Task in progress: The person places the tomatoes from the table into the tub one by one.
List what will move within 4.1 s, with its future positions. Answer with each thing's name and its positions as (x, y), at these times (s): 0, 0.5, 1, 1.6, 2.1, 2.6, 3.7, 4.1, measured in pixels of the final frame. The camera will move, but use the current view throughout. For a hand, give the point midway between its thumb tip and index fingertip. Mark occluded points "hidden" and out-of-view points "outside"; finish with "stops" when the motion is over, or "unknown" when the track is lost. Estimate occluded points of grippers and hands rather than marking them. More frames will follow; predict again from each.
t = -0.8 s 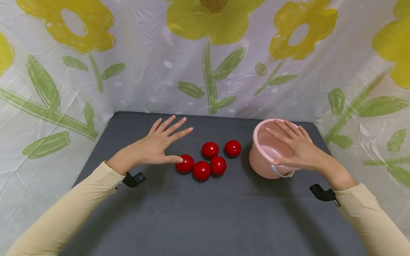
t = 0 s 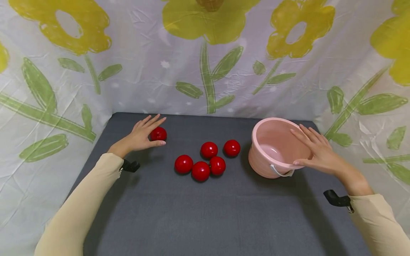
red tomato: (158, 135) (158, 135) (160, 135) (162, 132) (169, 124) (184, 117) (224, 114) (239, 113)
right hand: (288, 147) (295, 149) (300, 148) stops

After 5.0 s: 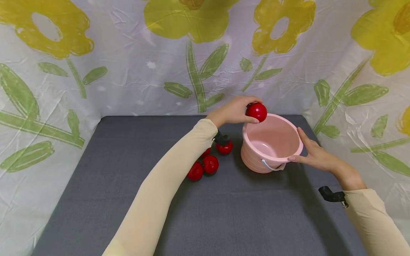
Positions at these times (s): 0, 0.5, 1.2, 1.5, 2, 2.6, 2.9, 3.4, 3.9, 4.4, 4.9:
red tomato: (257, 113) (266, 115) (279, 121) (282, 127) (257, 142) stops
left hand: (256, 112) (266, 115) (278, 120) (283, 127) (282, 133) (267, 120) (250, 112) (232, 118) (228, 130) (226, 138) (226, 143)

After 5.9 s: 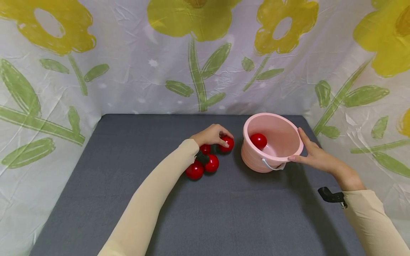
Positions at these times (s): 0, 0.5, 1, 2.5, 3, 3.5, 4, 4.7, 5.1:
red tomato: (226, 144) (229, 132) (233, 120) (270, 115) (279, 121) (281, 126) hidden hidden hidden
left hand: (227, 142) (230, 130) (234, 117) (272, 111) (282, 119) (285, 124) (284, 123) (268, 114) (243, 115)

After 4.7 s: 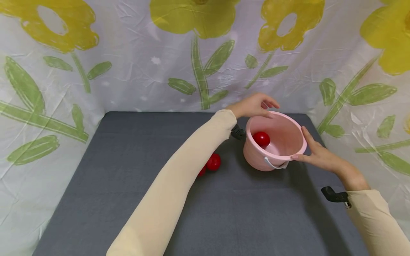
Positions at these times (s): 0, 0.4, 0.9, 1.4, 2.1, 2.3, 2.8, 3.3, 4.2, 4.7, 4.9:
red tomato: (203, 146) (203, 146) (203, 146) (203, 146) (205, 146) (205, 146) (205, 144) (207, 131) (223, 115) (239, 110) (247, 110)
left hand: (272, 113) (246, 113) (224, 128) (213, 141) (207, 149) (207, 148) (207, 145) (210, 132) (227, 115) (243, 110) (251, 110)

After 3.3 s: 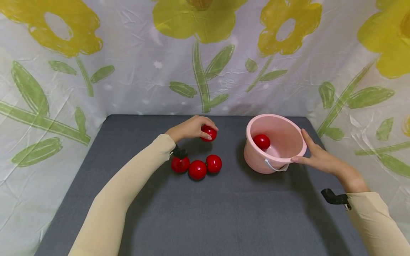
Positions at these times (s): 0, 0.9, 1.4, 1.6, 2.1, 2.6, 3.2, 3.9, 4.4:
red tomato: (208, 133) (224, 117) (239, 112) (247, 113) (263, 116) (273, 119) (279, 123) (285, 128) (274, 151)
left hand: (211, 135) (227, 117) (243, 113) (251, 113) (267, 115) (276, 119) (283, 122) (290, 127) (291, 126)

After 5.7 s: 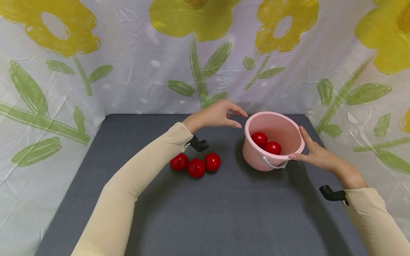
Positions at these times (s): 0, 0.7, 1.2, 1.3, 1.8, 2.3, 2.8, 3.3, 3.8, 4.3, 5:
red tomato: (213, 162) (213, 162) (213, 162) (213, 162) (212, 162) (213, 161) (217, 152) (223, 139) (240, 126) (254, 124) (268, 123)
left hand: (240, 122) (218, 146) (215, 155) (215, 156) (214, 160) (214, 161) (219, 152) (225, 138) (241, 126) (255, 123) (269, 124)

